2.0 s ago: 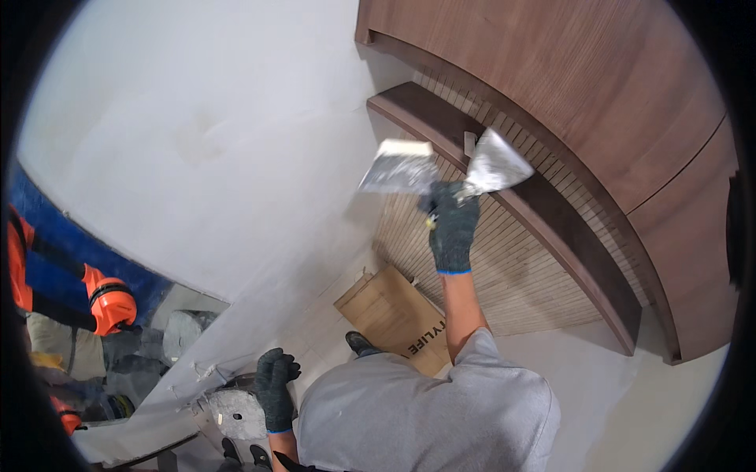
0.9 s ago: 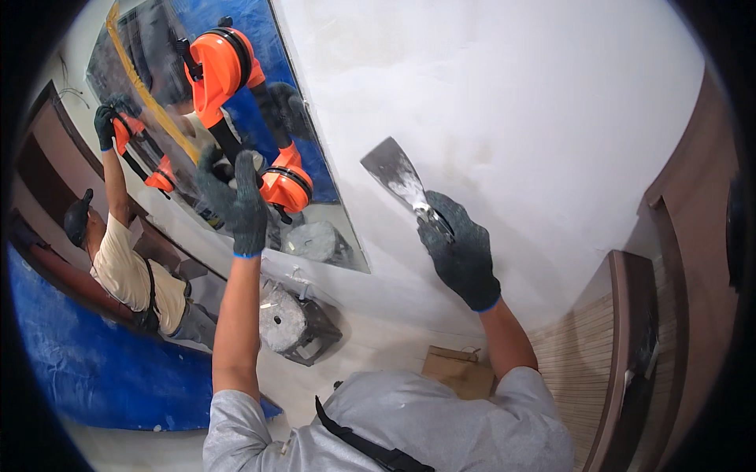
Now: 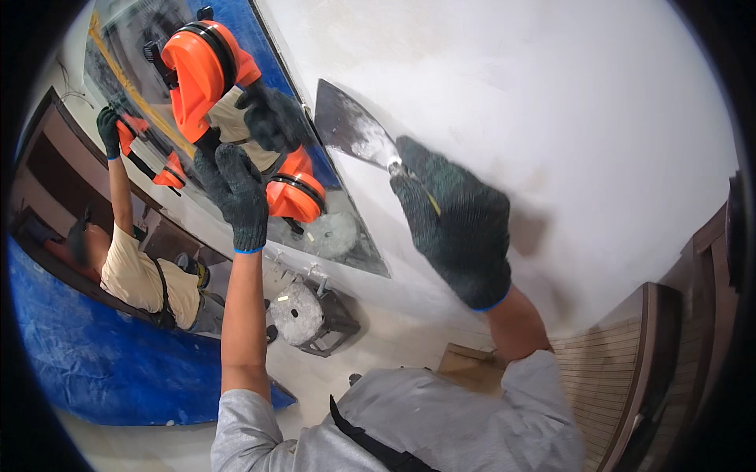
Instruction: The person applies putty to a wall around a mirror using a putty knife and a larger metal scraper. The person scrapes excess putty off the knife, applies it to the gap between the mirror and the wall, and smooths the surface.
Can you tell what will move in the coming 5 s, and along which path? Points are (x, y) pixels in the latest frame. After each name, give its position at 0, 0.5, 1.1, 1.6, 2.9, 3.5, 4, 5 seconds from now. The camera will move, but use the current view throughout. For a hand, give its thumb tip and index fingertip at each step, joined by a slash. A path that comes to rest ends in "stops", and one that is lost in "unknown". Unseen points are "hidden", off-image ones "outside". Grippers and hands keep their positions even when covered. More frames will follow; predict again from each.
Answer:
metal putty knife: (364, 138) (373, 140) (377, 144) (374, 136) (372, 135) (398, 157) (393, 146) (397, 160)
left hand: (224, 146)/(224, 136) (230, 147)/(231, 136) (234, 149)/(229, 132) (235, 148)/(230, 132) (237, 144)/(234, 137) (242, 141)/(234, 130) (236, 145)/(235, 138) (236, 147)/(238, 139)
right hand: (407, 185)/(408, 152) (425, 207)/(411, 184) (393, 219)/(390, 204) (387, 212)/(377, 184) (378, 212)/(379, 209) (415, 230)/(403, 204) (421, 228)/(404, 192) (393, 227)/(387, 211)

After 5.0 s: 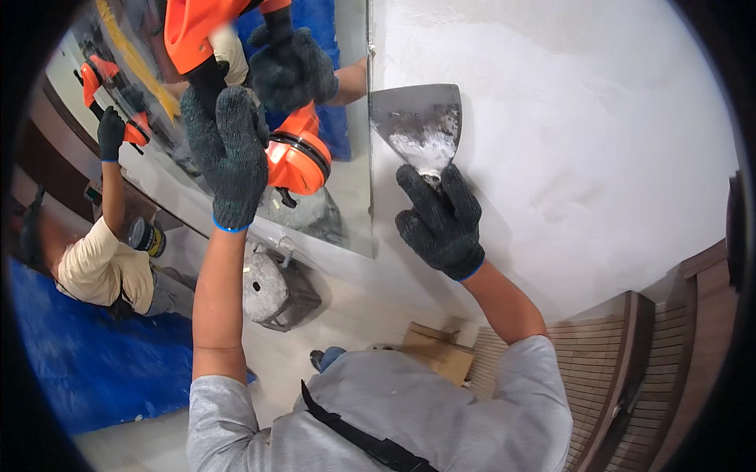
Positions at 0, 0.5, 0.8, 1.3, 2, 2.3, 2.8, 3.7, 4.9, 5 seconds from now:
metal putty knife: (422, 136) (432, 109) (432, 94) (446, 110) (442, 111) (445, 109) (449, 109) (459, 111) (447, 106) (447, 105)
left hand: (228, 94)/(229, 85) (243, 90)/(236, 72) (246, 96)/(225, 74) (264, 80)/(241, 66) (262, 85)/(244, 70) (266, 83)/(245, 69) (268, 83)/(249, 66) (274, 82)/(256, 61) (266, 81)/(249, 70) (265, 82)/(248, 70)
right hand: (406, 210)/(405, 193) (471, 169)/(482, 158) (475, 152)/(493, 133) (469, 162)/(488, 143) (476, 179)/(480, 166) (477, 179)/(480, 166) (480, 178)/(480, 165) (485, 176)/(489, 160) (480, 178)/(479, 167) (480, 178)/(478, 167)

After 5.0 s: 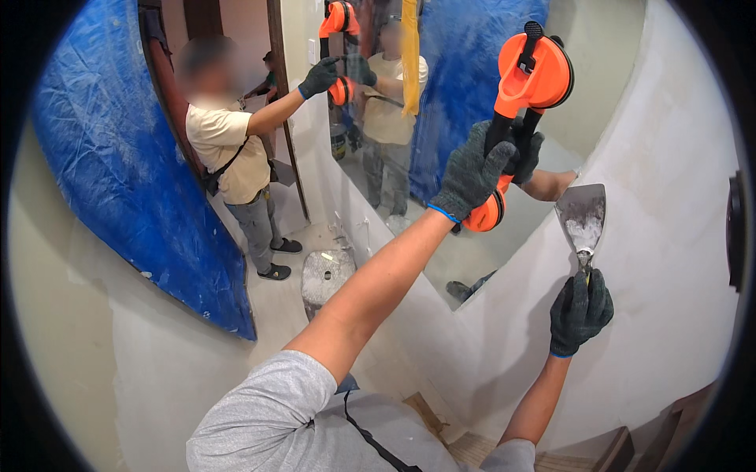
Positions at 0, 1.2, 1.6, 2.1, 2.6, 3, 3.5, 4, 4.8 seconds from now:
metal putty knife: (584, 225) (583, 227) (582, 225) (564, 228) (581, 226) (590, 223) (579, 230) stops
left hand: (510, 148)/(499, 131) (511, 150)/(499, 132) (501, 147)/(496, 130) (488, 142)/(483, 119) (506, 147)/(493, 133) (508, 153)/(496, 138) (509, 145)/(498, 131) stops
right hand: (578, 281)/(583, 271) (542, 305)/(541, 302) (558, 284)/(577, 277) (554, 278)/(567, 266) (581, 283)/(594, 260) (604, 280)/(612, 259) (569, 281)/(585, 263) stops

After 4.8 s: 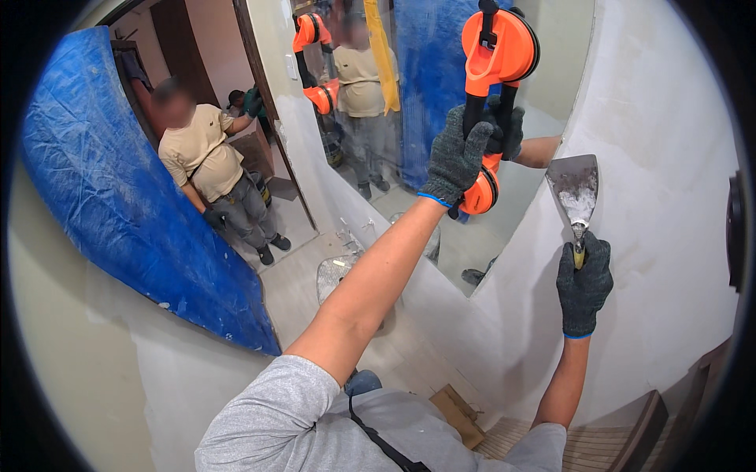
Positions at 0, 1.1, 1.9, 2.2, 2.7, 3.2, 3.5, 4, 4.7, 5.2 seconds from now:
metal putty knife: (576, 198) (575, 199) (571, 204) (575, 193) (560, 203) (571, 191) (571, 201) (570, 231) (582, 203) (580, 182)
left hand: (488, 126)/(475, 113) (486, 126)/(474, 114) (491, 123)/(478, 110) (483, 125)/(471, 115) (465, 127)/(463, 119) (460, 123)/(456, 112) (464, 124)/(462, 114) (463, 122)/(463, 117) (468, 123)/(467, 129) (466, 125)/(467, 118)
right hand: (573, 247)/(585, 235) (572, 248)/(584, 234) (548, 243)/(570, 238) (568, 245)/(584, 230) (545, 250)/(562, 245) (571, 250)/(584, 240) (567, 258)/(582, 252) (582, 271)/(592, 261) (612, 191)/(622, 176) (603, 159)/(601, 142)

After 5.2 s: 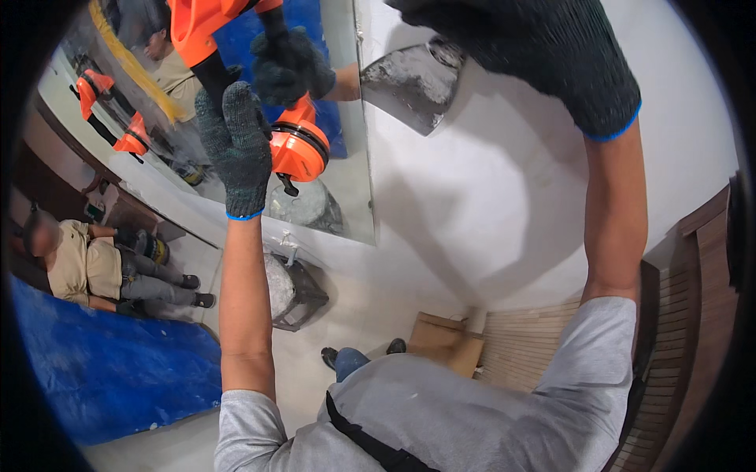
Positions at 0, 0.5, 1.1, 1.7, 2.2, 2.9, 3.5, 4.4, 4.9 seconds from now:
metal putty knife: (418, 80) (413, 123) (409, 111) (414, 107) (407, 125) (409, 128) (409, 115) (400, 171) (410, 170)
left hand: (238, 90)/(241, 79) (237, 87)/(247, 91) (230, 86)/(241, 89) (233, 85)/(239, 76) (237, 86)/(243, 76) (231, 85)/(245, 83) (223, 87)/(236, 103) (215, 90)/(236, 101) (219, 92)/(237, 87)
right hand: (444, 28)/(430, 3) (470, 146)/(467, 116) (500, 116)/(466, 95) (491, 114)/(467, 96) (475, 156)/(461, 132) (473, 155)/(458, 129) (466, 121)/(461, 113) (417, 212)/(430, 194) (423, 209)/(437, 190)

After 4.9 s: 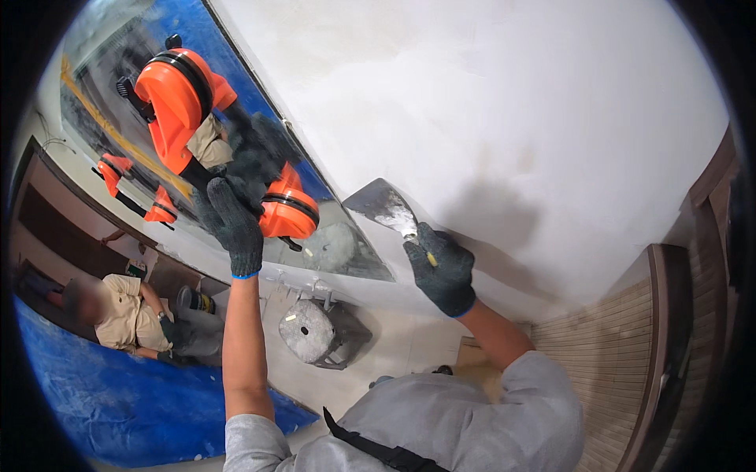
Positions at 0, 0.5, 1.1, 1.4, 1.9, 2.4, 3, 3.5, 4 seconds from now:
metal putty knife: (389, 211) (391, 213) (390, 224) (408, 230) (406, 222) (387, 215) (388, 210) (388, 222) (376, 210)
right hand: (410, 244)/(417, 225) (420, 244)/(422, 222) (406, 254)/(415, 237) (418, 257)/(427, 244) (420, 252)/(428, 239) (414, 246)/(423, 231) (415, 258)/(415, 238) (417, 257)/(418, 241) (420, 244)/(416, 226)

